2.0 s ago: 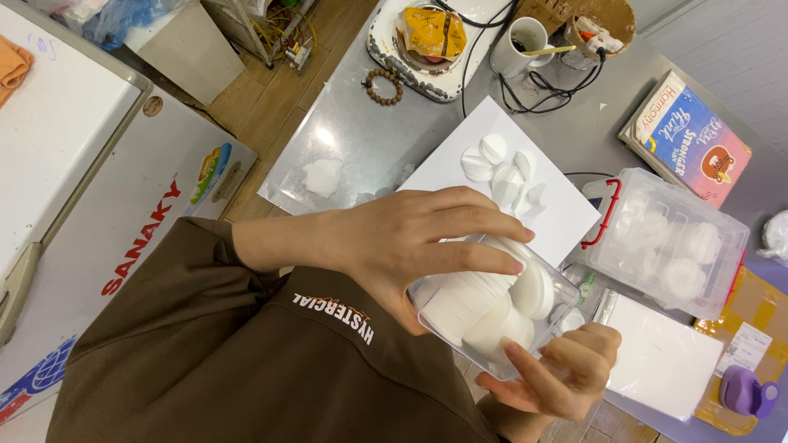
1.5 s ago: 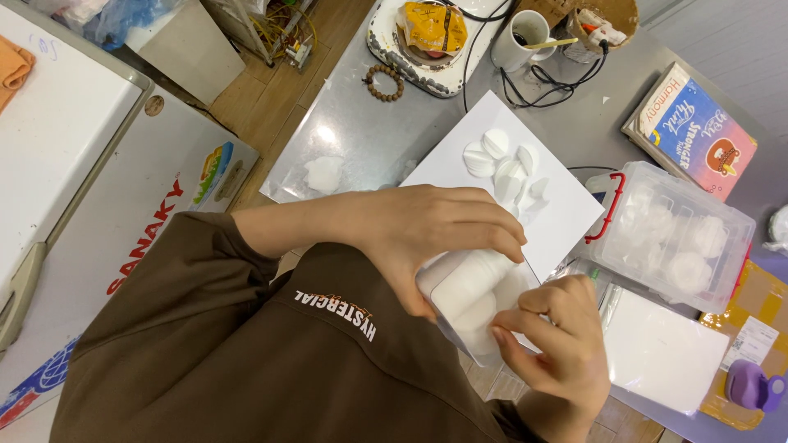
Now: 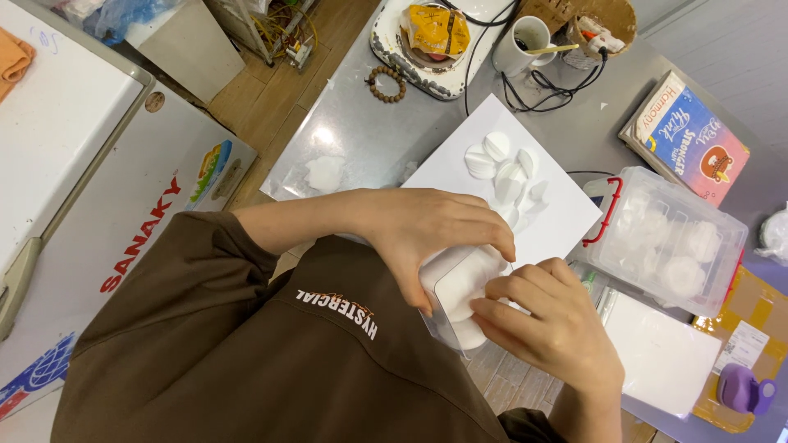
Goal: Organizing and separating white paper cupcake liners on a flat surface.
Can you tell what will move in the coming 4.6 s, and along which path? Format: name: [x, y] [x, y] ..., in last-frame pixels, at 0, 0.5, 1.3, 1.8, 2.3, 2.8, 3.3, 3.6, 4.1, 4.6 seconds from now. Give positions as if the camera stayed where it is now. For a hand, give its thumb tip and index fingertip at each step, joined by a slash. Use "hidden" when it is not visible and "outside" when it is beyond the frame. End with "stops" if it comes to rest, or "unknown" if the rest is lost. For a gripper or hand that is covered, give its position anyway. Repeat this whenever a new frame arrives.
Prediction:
small clear plastic box of liners: [468, 293] [466, 286] [381, 135] stops
stack of round white paper liners: hidden [518, 305] [489, 241] [472, 229] [477, 237] [473, 237] [500, 270] [495, 268] hidden hidden
round white paper liner: hidden hidden hidden hidden hidden hidden [466, 215] [471, 225] [477, 233] [485, 232]
left hand: [425, 310]/[504, 258] [422, 304]/[499, 251] [381, 163]/[362, 111] [468, 227]/[480, 208] [474, 239]/[488, 218] [471, 237]/[483, 222] [465, 220]/[489, 201] [468, 227]/[481, 208] [472, 232]/[487, 218] [469, 231]/[492, 217]
right hand: [476, 317]/[480, 307] [541, 309]/[549, 295] [501, 250]/[514, 234] [491, 244]/[495, 227] [494, 250]/[495, 239] [484, 238]/[482, 233] [500, 272]/[513, 260] [498, 257]/[511, 247] [480, 246]/[498, 226] [483, 246]/[507, 225]

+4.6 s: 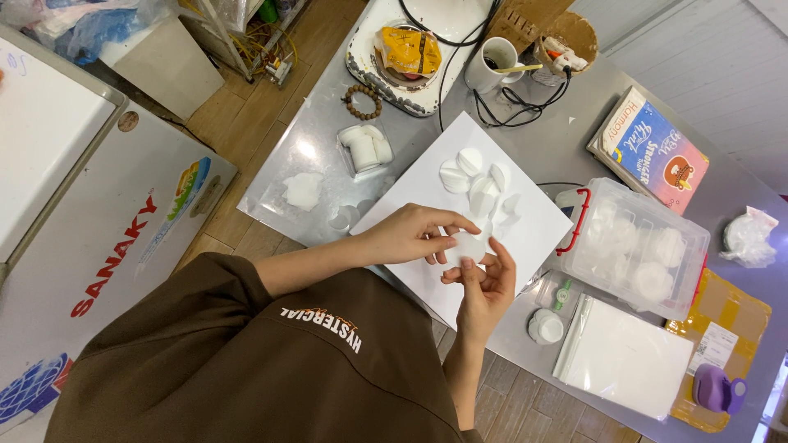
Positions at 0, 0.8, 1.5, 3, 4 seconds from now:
round white paper liner: [468, 246] [460, 252] [461, 246] [458, 251] [456, 197]
left hand: [453, 246]/[475, 232] [446, 246]/[460, 232] [455, 248]/[467, 235] [449, 243]/[455, 239] [455, 190]/[452, 187]
right hand: [467, 260]/[490, 239] [457, 264]/[470, 249] [464, 253]/[472, 234] [461, 253]/[449, 256] [501, 285]/[515, 282]

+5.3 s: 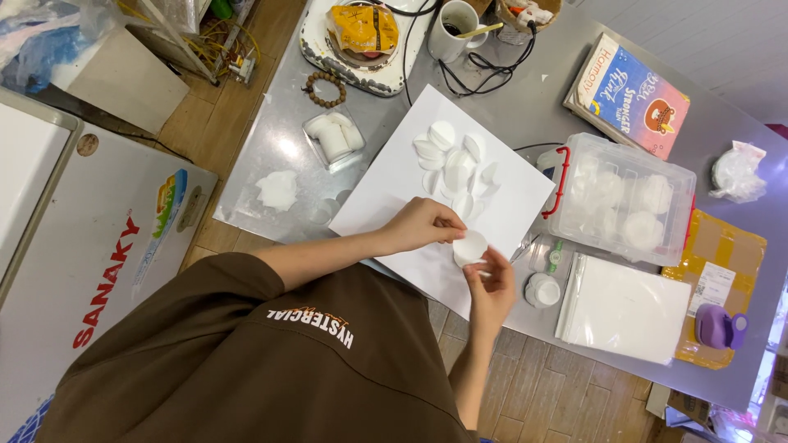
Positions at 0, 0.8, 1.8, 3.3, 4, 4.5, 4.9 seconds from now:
round white paper liner: [469, 246] [523, 302] [496, 252] [470, 279] [467, 289] [474, 274] [472, 272]
left hand: [460, 239]/[462, 234] [454, 270]/[477, 243] [494, 271]/[500, 239] [446, 284]/[486, 268] [442, 297]/[481, 276] [464, 270]/[500, 263] [464, 266]/[490, 255]
right hand: [460, 267]/[488, 247] [521, 314]/[519, 312] [490, 270]/[492, 268] [468, 295]/[495, 267] [463, 306]/[489, 279] [467, 294]/[503, 266] [471, 289]/[499, 270]

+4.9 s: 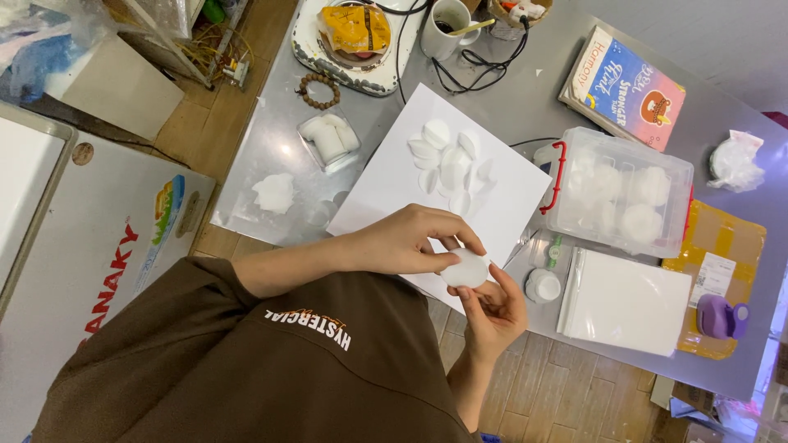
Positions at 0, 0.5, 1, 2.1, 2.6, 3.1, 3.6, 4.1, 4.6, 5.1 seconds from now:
round white paper liner: [464, 268] [461, 270] [456, 281] [457, 283] [464, 285] [465, 287] [462, 288] [461, 288] [458, 289] [454, 289]
left hand: [453, 263]/[479, 252] [442, 273]/[475, 254] [434, 288]/[464, 267] [439, 284]/[459, 272] [450, 271]/[472, 264] [448, 289]/[482, 273] [445, 286]/[477, 268] [445, 276]/[474, 267] [440, 282]/[471, 269] [442, 277]/[468, 269]
right hand: [465, 286]/[492, 266] [465, 284]/[491, 260] [456, 295]/[482, 270] [453, 298]/[482, 276] [469, 292]/[497, 266] [438, 308]/[461, 297] [427, 299]/[474, 293] [427, 299]/[476, 286] [426, 303]/[474, 285] [423, 307]/[469, 287]

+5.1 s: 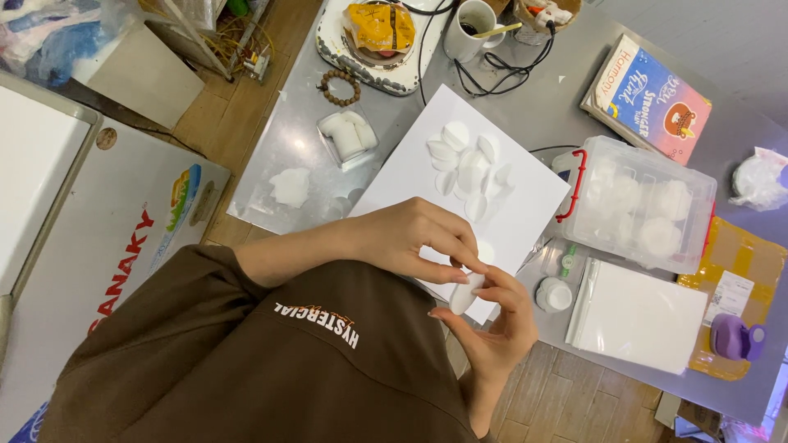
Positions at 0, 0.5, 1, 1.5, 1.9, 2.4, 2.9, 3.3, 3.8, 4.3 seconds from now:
round white paper liner: [465, 293] [467, 293] [469, 291] [468, 292] [479, 282] [481, 281] [468, 290] [475, 291] [490, 307] [485, 304]
left hand: [455, 280]/[481, 274] [452, 285]/[480, 274] [449, 309]/[476, 281] [454, 309]/[475, 282] [458, 311]/[464, 296] [455, 306]/[462, 296] [463, 286]/[477, 279] [471, 290]/[470, 280] [475, 312]/[475, 302] [479, 296]/[470, 297]
right hand: [432, 309]/[481, 291] [434, 309]/[483, 288] [439, 308]/[494, 280] [440, 311]/[481, 288] [436, 302]/[484, 289] [442, 296]/[487, 285] [435, 301]/[483, 285] [461, 315]/[482, 282] [507, 335]/[483, 257] [513, 332]/[482, 254]

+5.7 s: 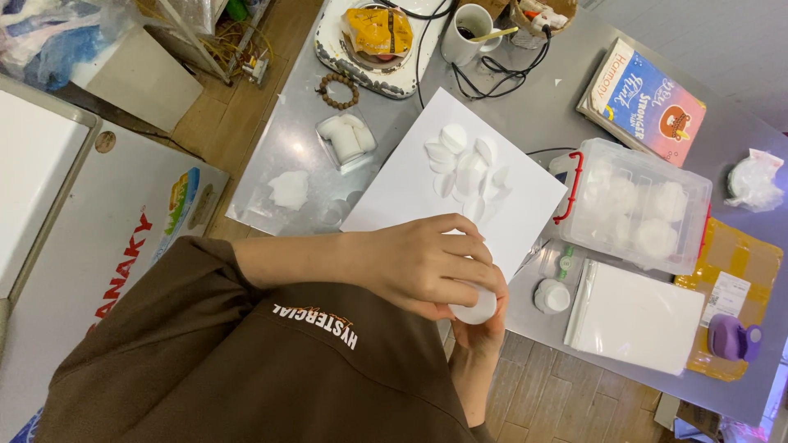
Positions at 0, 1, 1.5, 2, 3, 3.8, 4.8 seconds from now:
round white paper liner: [474, 304] [477, 296] [482, 298] [473, 286] [455, 264] [461, 250] [435, 232]
left hand: [451, 316]/[451, 297] [451, 330]/[452, 292] [457, 309]/[461, 297] [462, 291]/[464, 271] [462, 255]/[458, 228] [459, 253]/[462, 242] [421, 230]/[434, 211]
right hand: [499, 319]/[477, 266] [493, 321]/[484, 281] [492, 321]/[491, 273] [484, 304]/[484, 290] [459, 269]/[461, 262] [462, 257]/[468, 263] [443, 262]/[454, 247]

